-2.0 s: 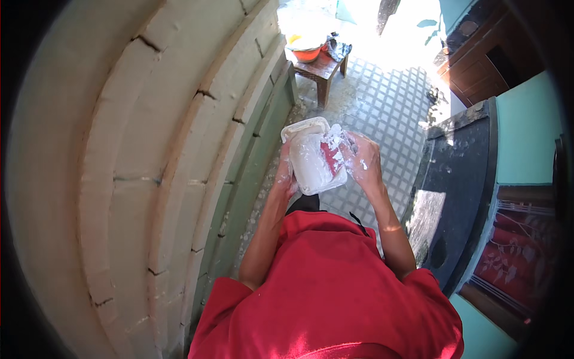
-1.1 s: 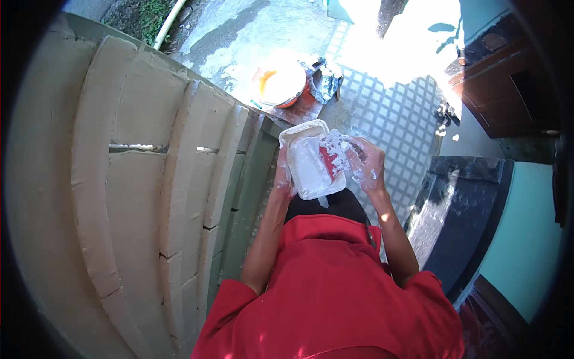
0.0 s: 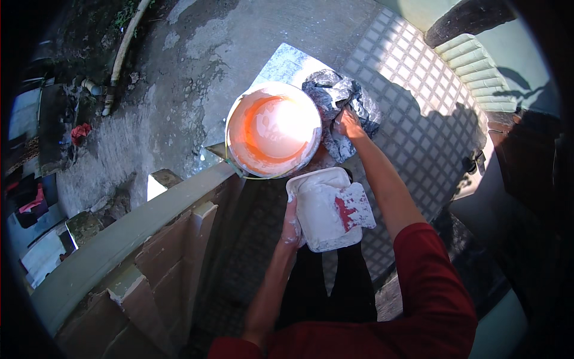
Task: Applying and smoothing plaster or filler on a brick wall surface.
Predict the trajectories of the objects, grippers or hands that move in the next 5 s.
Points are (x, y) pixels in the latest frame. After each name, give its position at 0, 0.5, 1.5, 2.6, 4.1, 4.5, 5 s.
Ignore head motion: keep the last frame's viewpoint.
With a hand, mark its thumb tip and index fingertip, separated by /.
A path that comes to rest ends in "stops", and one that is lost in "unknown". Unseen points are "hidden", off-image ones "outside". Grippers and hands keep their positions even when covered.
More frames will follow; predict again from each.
white plastic plaster tray: (323, 209) (324, 201) (326, 171) (334, 175) (299, 180) (311, 177) (329, 201)
red plaster-covered scraper: (353, 208) (354, 198) (354, 163) (372, 153) (325, 170) (337, 160) (372, 216)
left hand: (289, 192)/(308, 184) (292, 185)/(312, 178) (284, 155)/(312, 143) (289, 152)/(329, 132) (255, 168)/(281, 156) (264, 163)/(294, 146) (260, 190)/(313, 152)
right hand: (335, 123)/(338, 115) (338, 141)/(337, 139) (342, 135)/(338, 125) (365, 201)/(350, 178) (343, 130)/(344, 129) (358, 127)/(352, 118) (371, 220)/(347, 203)

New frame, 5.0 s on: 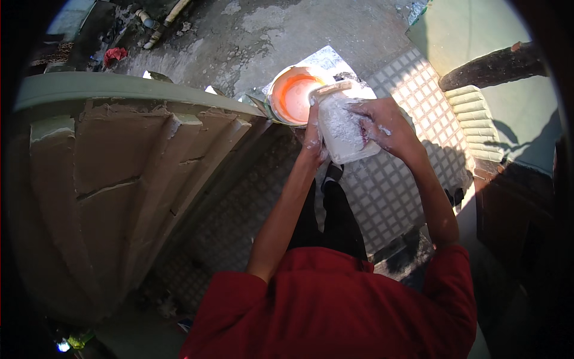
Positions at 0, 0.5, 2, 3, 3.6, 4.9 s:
white plastic plaster tray: (343, 122) (342, 128) (202, 242) (183, 267) (181, 271) (183, 296)
red plaster-covered scraper: (367, 121) (364, 128) (188, 269) (174, 285) (173, 292) (177, 317)
left hand: (311, 98)/(340, 96) (307, 104)/(339, 96) (172, 248)/(191, 217) (167, 280)/(171, 253) (170, 288)/(169, 259) (176, 308)/(174, 288)
right hand: (366, 125)/(356, 109) (369, 147)/(343, 126) (183, 270)/(178, 256) (167, 285)/(167, 276) (166, 292)/(165, 283) (172, 318)/(169, 312)

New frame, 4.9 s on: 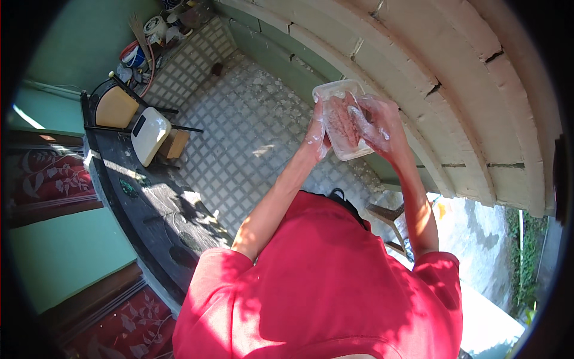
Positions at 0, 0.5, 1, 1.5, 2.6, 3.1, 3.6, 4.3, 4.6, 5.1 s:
white plastic plaster tray: (343, 120) (314, 110) (303, 103) (299, 102) (311, 106) (324, 111) (332, 111) (339, 112) (330, 106) (316, 103)
red plaster-covered scraper: (348, 121) (325, 102) (293, 98) (316, 93) (325, 108) (329, 107) (342, 107) (344, 106) (330, 102) (308, 101)
left hand: (315, 96)/(343, 100) (280, 87)/(313, 89) (270, 81)/(303, 85) (265, 79)/(299, 80) (282, 78)/(315, 88) (298, 78)/(330, 92) (304, 80)/(334, 91) (314, 82)/(343, 91) (306, 79)/(334, 87) (286, 74)/(316, 87)
right hand: (355, 113)/(354, 106) (330, 92)/(336, 87) (292, 95)/(295, 87) (324, 83)/(330, 78) (329, 101)/(331, 98) (332, 106)/(332, 96) (345, 104)/(349, 94) (350, 104)/(351, 96) (332, 107)/(334, 92) (310, 107)/(311, 100)

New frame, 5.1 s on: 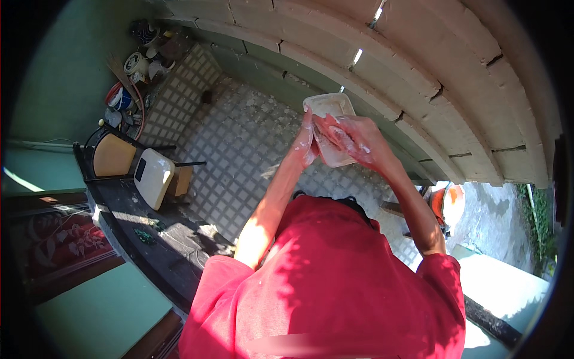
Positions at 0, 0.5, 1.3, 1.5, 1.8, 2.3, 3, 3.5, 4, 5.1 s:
white plastic plaster tray: (334, 128) (331, 133) (327, 133) (330, 133) (332, 130) (335, 128) (348, 134) (346, 130) stops
red plaster-covered scraper: (332, 132) (334, 115) (373, 136) (378, 136) (382, 132) (390, 122) (385, 101) (382, 132) (360, 130) (365, 124)
left hand: (301, 104)/(329, 110) (297, 99)/(327, 108) (298, 99)/(325, 108) (300, 101)/(327, 108) (301, 101)/(327, 106) (301, 100)/(328, 104) (322, 102)/(341, 114) (318, 103)/(340, 110) (318, 97)/(341, 105) (316, 97)/(339, 105)
right hand: (335, 138)/(334, 130) (362, 128)/(349, 111) (389, 153)/(374, 135) (394, 154)/(379, 138) (402, 151)/(387, 135) (406, 146)/(397, 125) (391, 93)/(383, 82) (376, 120)/(367, 107) (365, 116)/(355, 96) (369, 117)/(362, 92)

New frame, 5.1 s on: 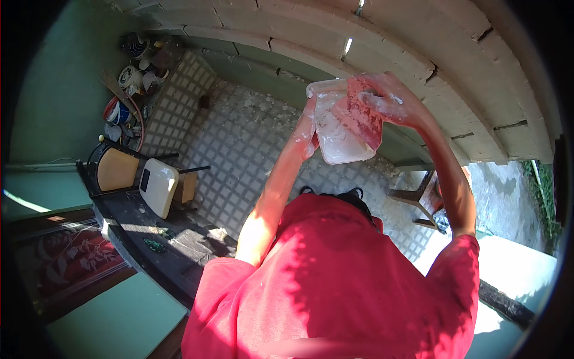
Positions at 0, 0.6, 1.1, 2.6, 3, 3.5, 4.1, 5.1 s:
white plastic plaster tray: (341, 122) (340, 119) (340, 117) (342, 121) (346, 127) (351, 135) (352, 130) (350, 128)
red plaster-covered scraper: (361, 112) (363, 125) (375, 125) (357, 134) (361, 135) (366, 110) (373, 118) (372, 130)
right hand: (364, 105)/(354, 80) (369, 130)/(361, 110) (376, 123)/(371, 104) (361, 145)/(357, 131) (365, 126)/(352, 105) (369, 108)/(361, 85) (371, 126)/(372, 112) (371, 123)/(363, 103)

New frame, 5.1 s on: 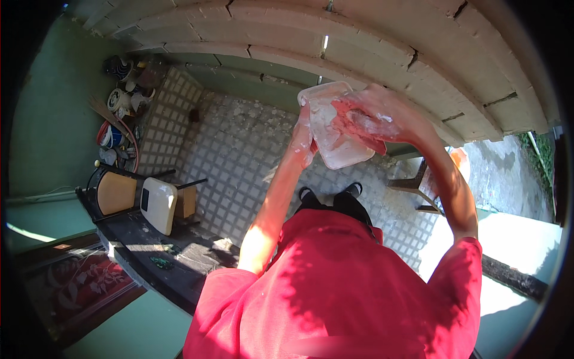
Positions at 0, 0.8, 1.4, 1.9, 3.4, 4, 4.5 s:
white plastic plaster tray: (335, 126) (353, 131) (359, 128) (370, 121) (353, 121) (339, 120) (363, 116)
red plaster-covered scraper: (357, 125) (364, 113) (380, 107) (404, 121) (379, 108) (353, 117) (384, 108)
left hand: (304, 98)/(326, 104) (324, 98)/(347, 106) (329, 95)/(351, 102) (346, 95)/(359, 99) (321, 94)/(341, 100) (309, 98)/(329, 99) (336, 90)/(350, 96)
right hand: (354, 118)/(344, 98) (366, 125)/(361, 107) (384, 122)/(375, 103) (412, 111)/(401, 97) (385, 120)/(386, 102) (359, 116)/(362, 107) (398, 110)/(391, 100)

